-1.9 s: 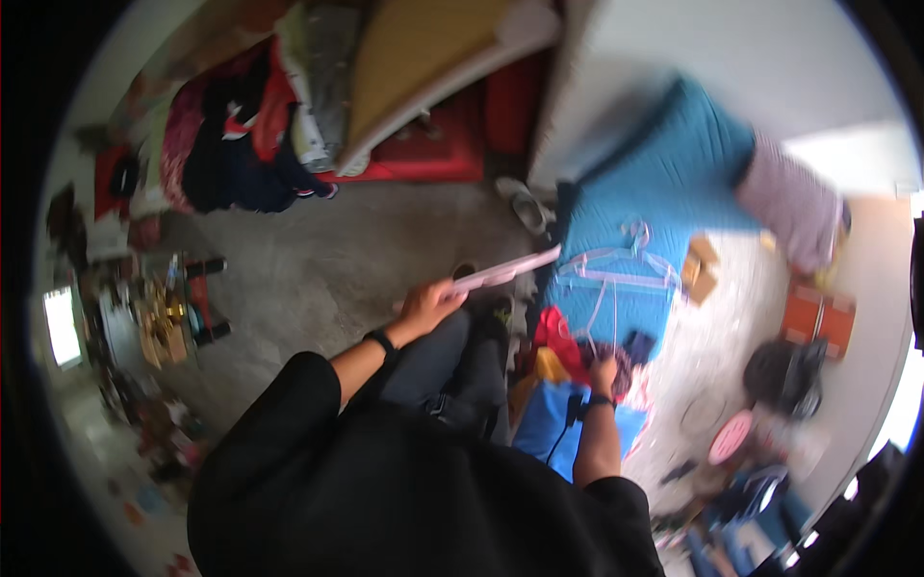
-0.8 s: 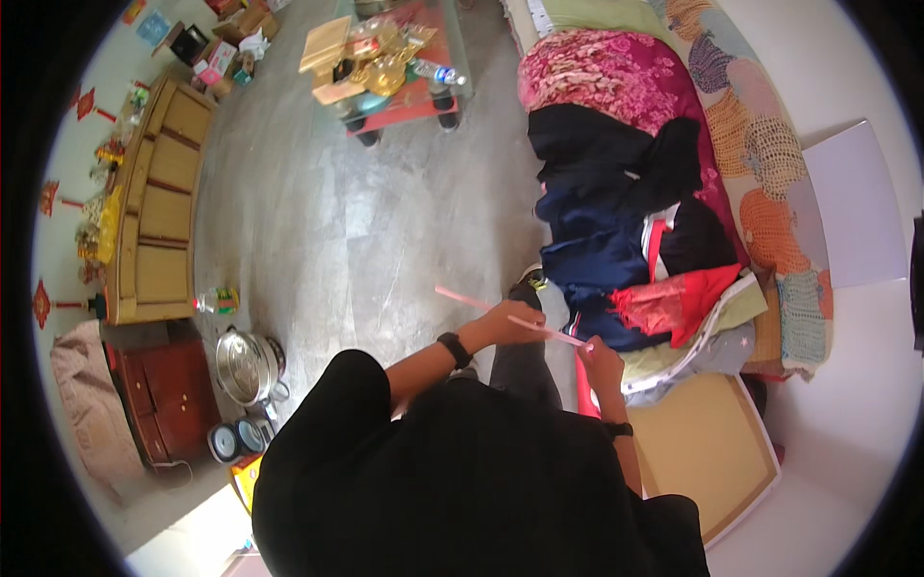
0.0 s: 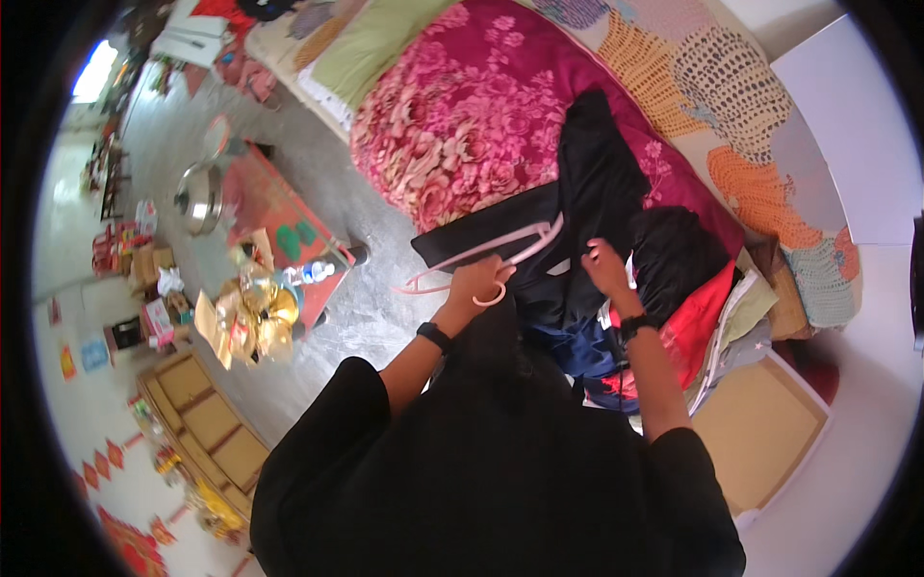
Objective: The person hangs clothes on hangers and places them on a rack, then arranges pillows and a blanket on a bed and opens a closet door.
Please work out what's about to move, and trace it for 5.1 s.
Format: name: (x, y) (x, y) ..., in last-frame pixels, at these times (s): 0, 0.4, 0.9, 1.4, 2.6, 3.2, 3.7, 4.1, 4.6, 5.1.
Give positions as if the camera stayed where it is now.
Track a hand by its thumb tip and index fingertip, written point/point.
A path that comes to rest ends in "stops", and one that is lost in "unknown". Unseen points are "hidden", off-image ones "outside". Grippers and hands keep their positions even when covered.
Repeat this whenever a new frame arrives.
pink plastic hanger: (484, 254) (513, 182) (613, 125) (700, 273) (655, 341) (737, 292) (746, 397) (621, 574) outside outside
black long garment: (577, 209) (586, 208) (579, 195) (613, 264) (626, 335) (649, 345) (653, 422) (567, 575) outside outside
left hand: (509, 269)/(494, 272) (520, 196)/(509, 198) (593, 126)/(585, 138) (695, 265)/(676, 269) (633, 333)/(621, 322) (743, 328)/(735, 304) (641, 329)/(724, 260) (624, 562)/(639, 565) outside outside
right hand: (583, 259)/(589, 243) (633, 206)/(644, 185) (613, 219)/(610, 211) (626, 324)/(626, 318) (689, 395)/(694, 385) (730, 395)/(770, 383) (730, 472)/(738, 472) outside outside outside

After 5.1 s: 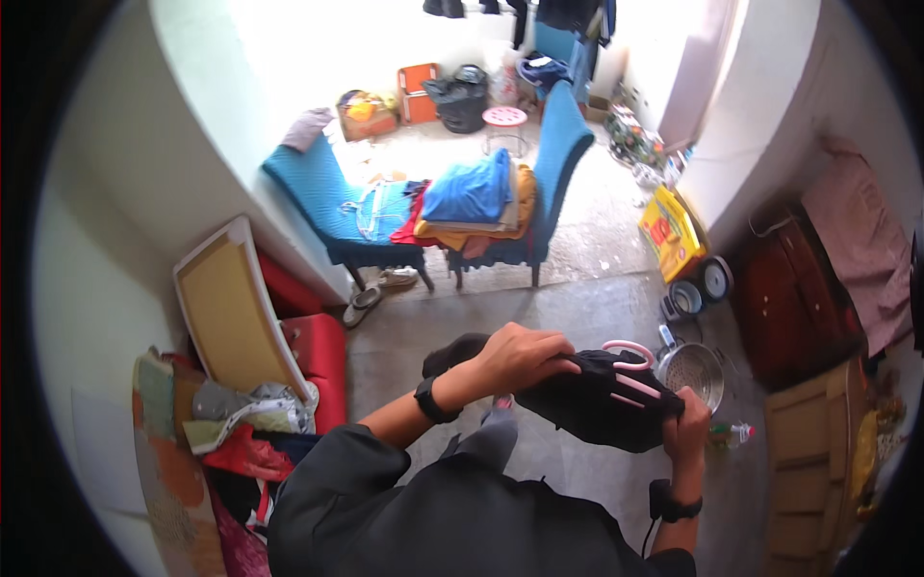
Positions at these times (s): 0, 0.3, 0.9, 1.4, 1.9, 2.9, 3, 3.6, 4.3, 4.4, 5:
pink plastic hanger: (631, 381) (699, 273) (713, 149) (663, 80) outside hidden hidden hidden hidden hidden hidden
black long garment: (595, 401) (653, 289) (697, 166) (661, 95) (646, 22) hidden hidden hidden hidden hidden hidden
left hand: (573, 370)/(564, 354) (637, 233)/(643, 221) (667, 126)/(670, 114) (638, 80)/(634, 66) (654, 65)/(647, 50) (618, 64)/(609, 63) (615, 75)/(607, 75) (635, 157)/(634, 166) (676, 278)/(678, 287) (671, 299)/(674, 308) (442, 308)/(438, 313)
right hand: (670, 403)/(678, 405) (739, 317)/(742, 319) (745, 184)/(751, 188) (688, 96)/(691, 98) outside/(656, 1) (607, 7)/(605, 2) (605, 14)/(602, 8) (587, 141)/(580, 144) (611, 273)/(605, 279) (608, 279)/(603, 286) (481, 228)/(481, 228)

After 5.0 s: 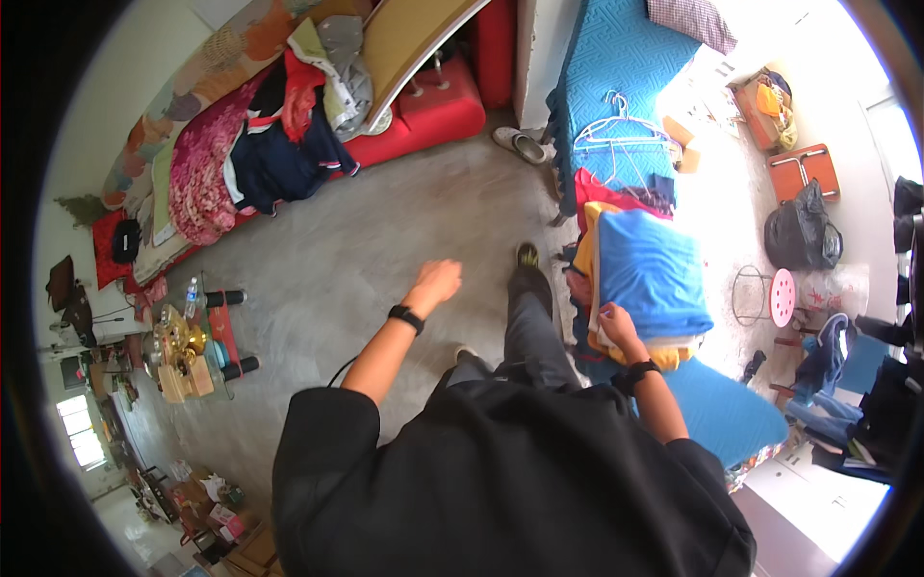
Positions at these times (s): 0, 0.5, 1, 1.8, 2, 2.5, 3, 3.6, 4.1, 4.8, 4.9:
purple wire hanger: (622, 136) (622, 136) (622, 136) (497, 140) (443, 162) (298, 194) (238, 203) (217, 163) (210, 135) (225, 144) (228, 145)
navy jacket with red collar: (282, 162) (282, 162) (282, 162) (282, 162) (282, 162) (282, 162) (276, 157) (255, 130) (221, 119) (211, 117) (208, 116)
left hand: (461, 282)/(456, 276) (582, 167)/(584, 156) (587, 156)/(592, 145) (441, 172)/(441, 171) (391, 195)/(392, 194) (287, 187)/(283, 192) (234, 180)/(238, 193) (210, 150)/(209, 161) (195, 125)/(198, 136) (225, 105)/(229, 109) (230, 107)/(235, 110)
right hand: (599, 316)/(602, 314) (601, 179)/(616, 153) (631, 185)/(645, 183) (577, 90)/(557, 102) (464, 113)/(460, 123) (300, 153)/(306, 154) (283, 128)/(284, 121) (253, 72)/(258, 68) (214, 75)/(219, 71) (197, 97)/(195, 95) (192, 99)/(189, 98)

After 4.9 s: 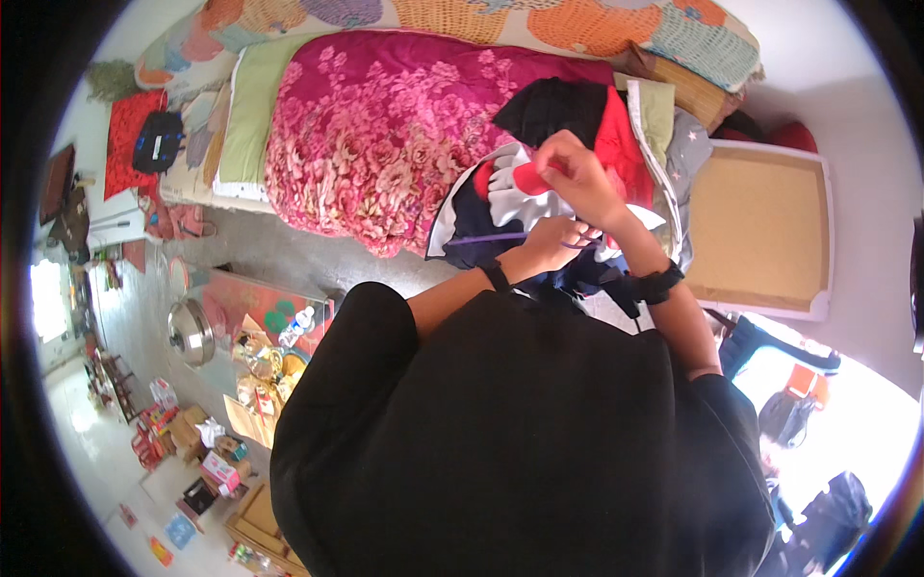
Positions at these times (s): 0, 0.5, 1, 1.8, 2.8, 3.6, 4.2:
purple wire hanger: (505, 237) (547, 164) (558, 189) (602, 202) (636, 283) (645, 177) (671, 218)
navy jacket with red collar: (534, 209) (683, 162) (599, 175) (608, 191) (661, 256) (616, 192) (653, 211)
left hand: (591, 235)/(584, 233) (577, 160)/(589, 171) (598, 176)/(604, 177) (635, 201)/(629, 199) (557, 261)/(572, 241) (618, 116)/(598, 85) (703, 175)/(718, 148)
right hand: (545, 173)/(543, 170) (623, 180)/(637, 145) (654, 165)/(690, 130) (675, 216)/(710, 174) (734, 290)/(738, 302) (709, 229)/(715, 233) (713, 254)/(718, 248)

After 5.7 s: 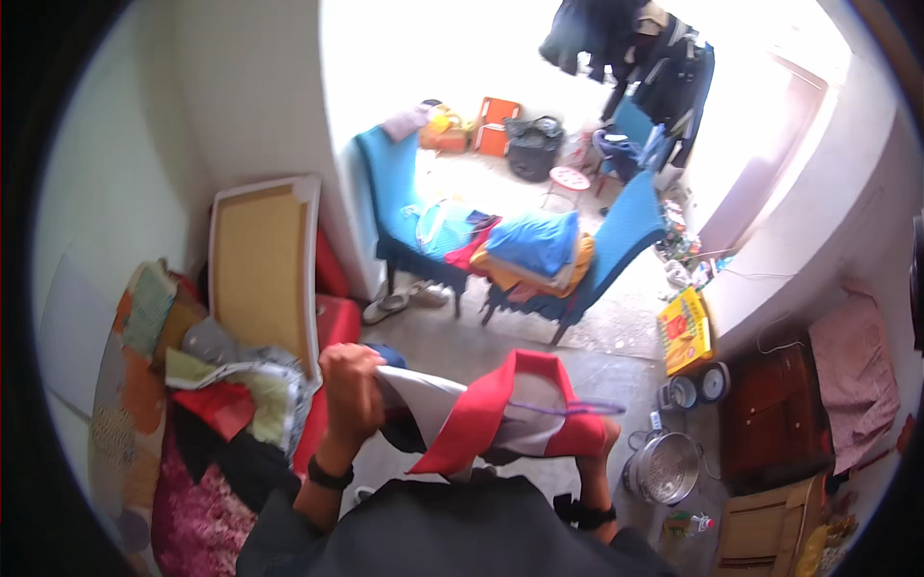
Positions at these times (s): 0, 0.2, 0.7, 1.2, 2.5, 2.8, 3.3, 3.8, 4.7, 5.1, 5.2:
purple wire hanger: (541, 410) (615, 412) (716, 342) (746, 256) (734, 58) (719, 43) hidden hidden hidden hidden hidden
navy jacket with red collar: (484, 418) (589, 408) (699, 345) (727, 261) (723, 94) (715, 87) hidden hidden hidden hidden hidden
left hand: (386, 382)/(383, 365) (569, 389)/(563, 384) (693, 318)/(686, 310) (725, 242)/(718, 237) (714, 140)/(708, 124) (711, 121)/(704, 113) (696, 133)/(688, 124) (677, 238)/(676, 243) (670, 329)/(667, 343) (595, 349)/(588, 358) (571, 343)/(563, 351)
right hand: (570, 426)/(576, 427) (641, 426)/(646, 433) (725, 371)/(731, 378) (749, 279)/(753, 275) (730, 66)/(730, 65) (714, 47)/(714, 46) (681, 90)/(681, 88) (666, 181)/(665, 182) (666, 296)/(661, 295) (603, 291)/(595, 284) (593, 283)/(587, 275)

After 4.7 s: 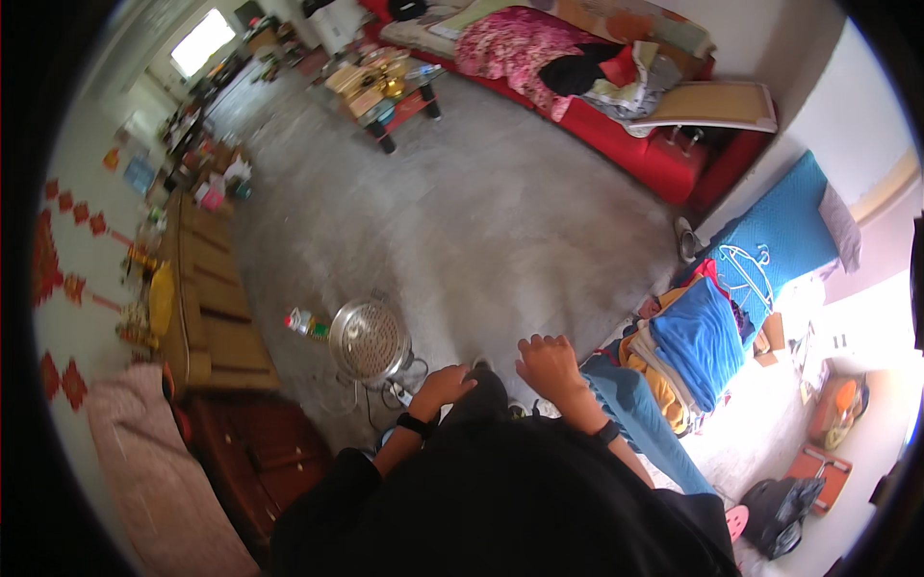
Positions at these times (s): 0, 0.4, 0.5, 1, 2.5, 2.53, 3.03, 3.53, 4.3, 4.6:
teal wire hanger: (746, 274) (746, 274) (746, 274) (746, 274) (691, 190) (684, 182) (592, 116) (546, 72) (527, 34) (532, 33)
left hand: (476, 382)/(466, 372) (539, 268)/(535, 259) (563, 250)/(561, 241) (663, 265)/(664, 263) (669, 136)/(671, 134) (660, 133)/(661, 130) (599, 69)/(598, 80) (557, 44)/(552, 51) (535, 28)/(530, 30) (541, 26)/(536, 28)
right hand: (521, 361)/(529, 353) (596, 278)/(610, 278) (614, 283)/(627, 287) (698, 264)/(701, 272) (719, 169)/(720, 175) (713, 158)/(714, 164) (607, 80)/(609, 78) (577, 58)/(577, 58) (559, 56)/(562, 63) (563, 61)/(564, 66)

